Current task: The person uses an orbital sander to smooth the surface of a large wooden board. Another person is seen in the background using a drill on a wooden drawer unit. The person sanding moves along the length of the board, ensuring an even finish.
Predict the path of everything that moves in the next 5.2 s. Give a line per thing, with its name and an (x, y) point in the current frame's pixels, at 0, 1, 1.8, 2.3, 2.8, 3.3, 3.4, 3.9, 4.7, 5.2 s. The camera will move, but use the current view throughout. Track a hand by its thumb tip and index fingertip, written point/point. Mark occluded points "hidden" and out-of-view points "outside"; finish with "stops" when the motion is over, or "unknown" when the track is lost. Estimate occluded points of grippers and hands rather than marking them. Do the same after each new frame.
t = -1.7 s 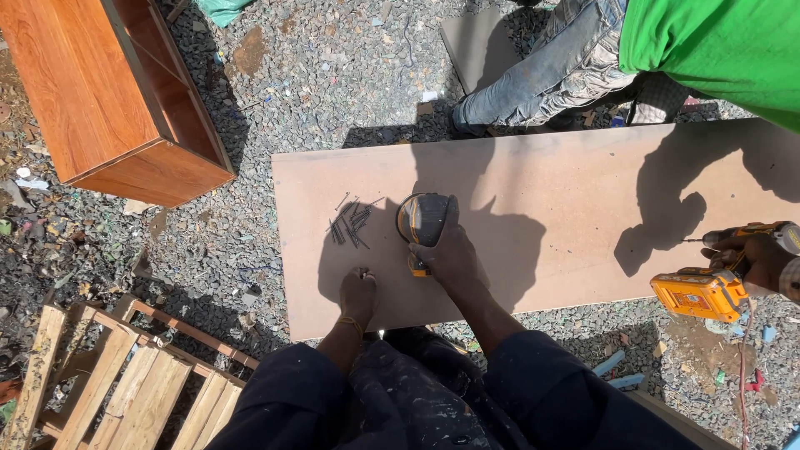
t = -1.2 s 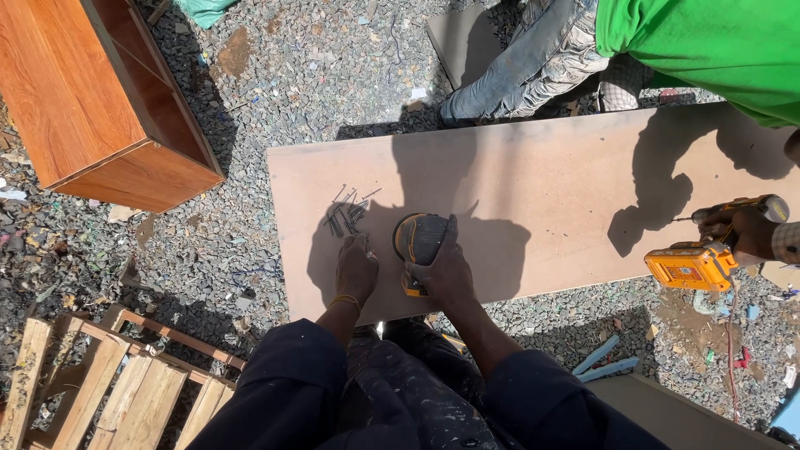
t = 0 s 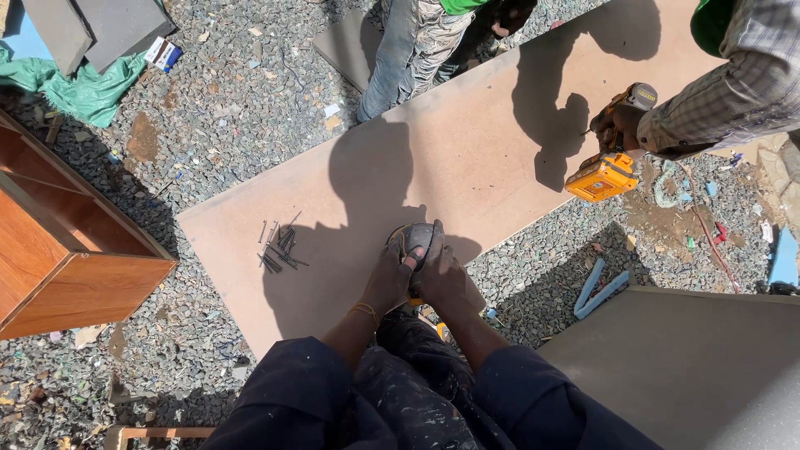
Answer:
yellow and black orbital sander: (418, 254) (415, 232) (390, 229) (396, 233) (396, 239) (399, 237) (408, 234) (482, 187) (523, 181) (551, 147)
left hand: (423, 246)/(400, 240) (423, 220)/(411, 220) (391, 217)/(383, 221) (397, 223)/(385, 225) (399, 232)/(386, 230) (401, 232)/(388, 229) (409, 227)/(397, 226) (489, 178)/(459, 186) (544, 175)/(507, 155) (568, 146)/(529, 121)
right hand: (414, 270)/(433, 243) (414, 251)/(431, 221) (383, 246)/(405, 213) (388, 249)/(420, 202) (390, 252)/(424, 209) (393, 255)/(421, 218) (404, 252)/(429, 218) (469, 200)/(502, 159) (552, 184)/(542, 167) (571, 184)/(562, 155)

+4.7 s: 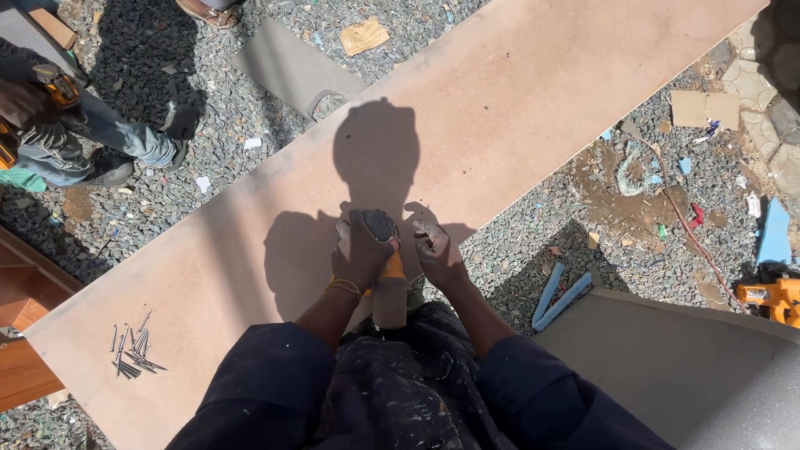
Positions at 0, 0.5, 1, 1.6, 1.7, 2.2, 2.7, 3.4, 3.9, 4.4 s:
yellow and black orbital sander: (378, 247) (405, 207) (414, 193) (449, 179) (453, 179) (456, 172) (434, 183) (446, 183) (465, 172) (482, 170)
left hand: (398, 241)/(362, 219) (424, 203)/(379, 179) (431, 198)/(396, 167) (465, 193)/(447, 154) (472, 191)/(454, 154) (483, 182)/(449, 143) (460, 193)/(419, 158) (471, 197)/(437, 154) (492, 184)/(455, 146) (473, 160)/(445, 162)
right hand: (417, 243)/(410, 222) (454, 231)/(444, 197) (469, 215)/(463, 176) (497, 200)/(494, 177) (497, 200)/(495, 179) (494, 200)/(487, 181) (477, 207)/(467, 195) (469, 201)/(468, 185) (483, 193)/(482, 181) (469, 182)/(489, 140)

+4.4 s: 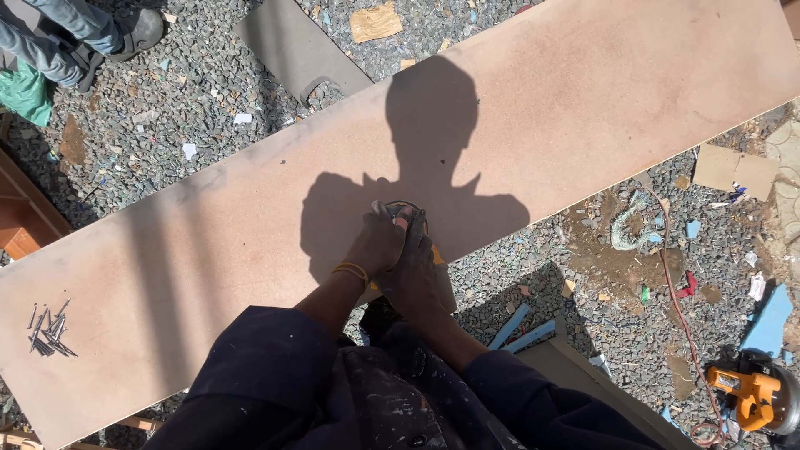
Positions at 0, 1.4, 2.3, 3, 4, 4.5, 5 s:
yellow and black orbital sander: (404, 236) (412, 223) (475, 200) (487, 222) (403, 230) (427, 239) (484, 199)
left hand: (403, 220)/(381, 211) (357, 278)/(357, 261) (420, 255)/(385, 228) (411, 255)/(402, 221) (380, 284)/(370, 287) (421, 260)/(421, 243) (483, 215)/(482, 201)
right hand: (369, 258)/(411, 211) (399, 244)/(429, 213) (465, 222)/(493, 176) (485, 248)/(486, 197) (402, 257)/(390, 199) (436, 259)/(421, 200) (483, 211)/(492, 157)

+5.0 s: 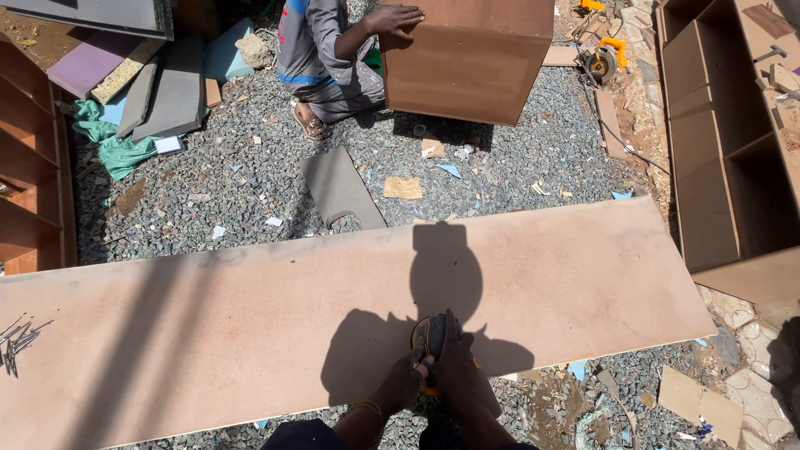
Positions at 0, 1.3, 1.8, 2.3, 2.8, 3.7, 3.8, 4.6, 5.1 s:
yellow and black orbital sander: (435, 345) (409, 342) (393, 351) (396, 345) (392, 354) (413, 384) (413, 382) (420, 380) (420, 378)
left hand: (430, 358)/(434, 347) (396, 328)/(385, 325) (382, 326)/(385, 318) (373, 321)/(363, 325) (368, 336)/(374, 324) (387, 390)/(377, 352) (384, 391)/(373, 352) (375, 385)/(366, 350) (380, 390)/(365, 350)
right hand: (432, 355)/(450, 312) (407, 370)/(412, 329) (391, 372)/(395, 319) (380, 358)/(404, 311) (367, 372)/(390, 322) (416, 414)/(423, 351) (416, 411)/(424, 350) (424, 406)/(429, 346) (424, 400)/(428, 344)

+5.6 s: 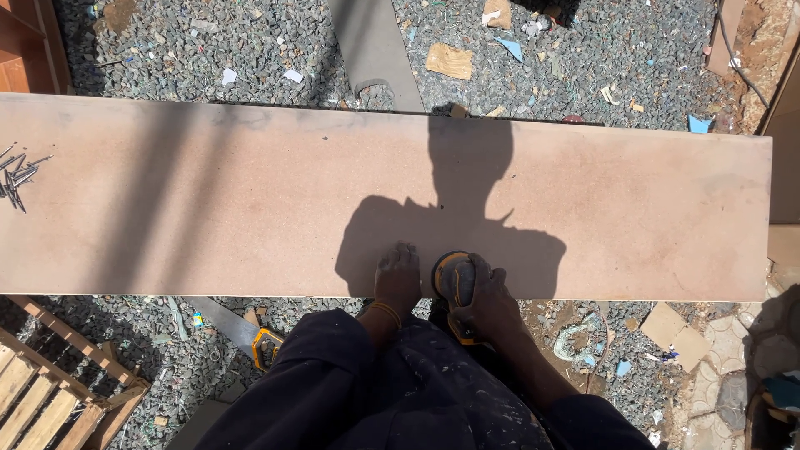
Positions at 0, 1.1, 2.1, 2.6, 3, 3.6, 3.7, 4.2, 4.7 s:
left hand: (419, 281)/(411, 247) (419, 282)/(407, 247) (422, 282)/(407, 250) (422, 281)/(406, 245) (415, 279)/(406, 248) (419, 281)/(410, 248) (417, 283)/(412, 252) (410, 270)/(404, 271) (420, 279)/(409, 266)
right hand: (458, 312)/(472, 256) (455, 314)/(472, 256) (450, 310)/(471, 257) (450, 310)/(470, 256) (450, 311)/(470, 255) (451, 311)/(472, 253) (453, 310)/(472, 254) (460, 316)/(479, 259) (468, 321)/(493, 260)

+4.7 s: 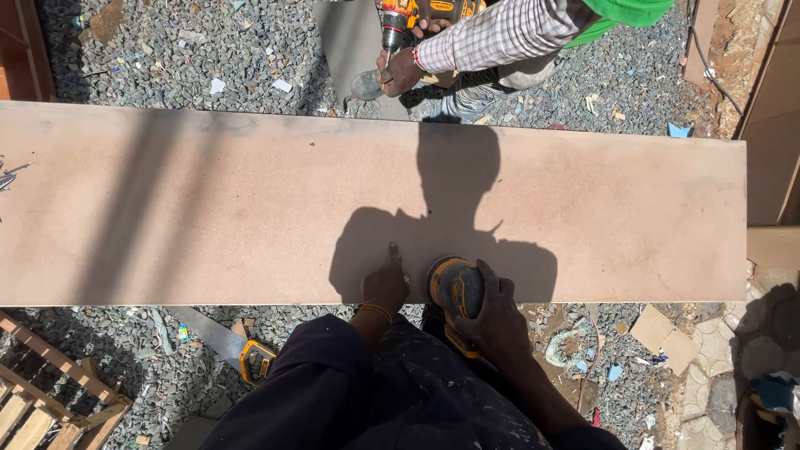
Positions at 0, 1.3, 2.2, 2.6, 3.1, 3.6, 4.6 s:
yellow and black orbital sander: (459, 296) (624, 270) (630, 262) (597, 234) (502, 185) (513, 182) (550, 176)
left hand: (408, 283)/(397, 270) (523, 204)/(507, 176) (540, 218)/(517, 190) (503, 241)/(466, 212) (444, 228)/(435, 225) (441, 239)/(429, 220) (483, 220)/(453, 207)
right hand: (456, 322)/(480, 261) (622, 290)/(631, 246) (635, 282)/(638, 227) (602, 252)/(606, 200) (490, 194)/(503, 151) (504, 193)/(534, 142) (544, 186)/(573, 145)

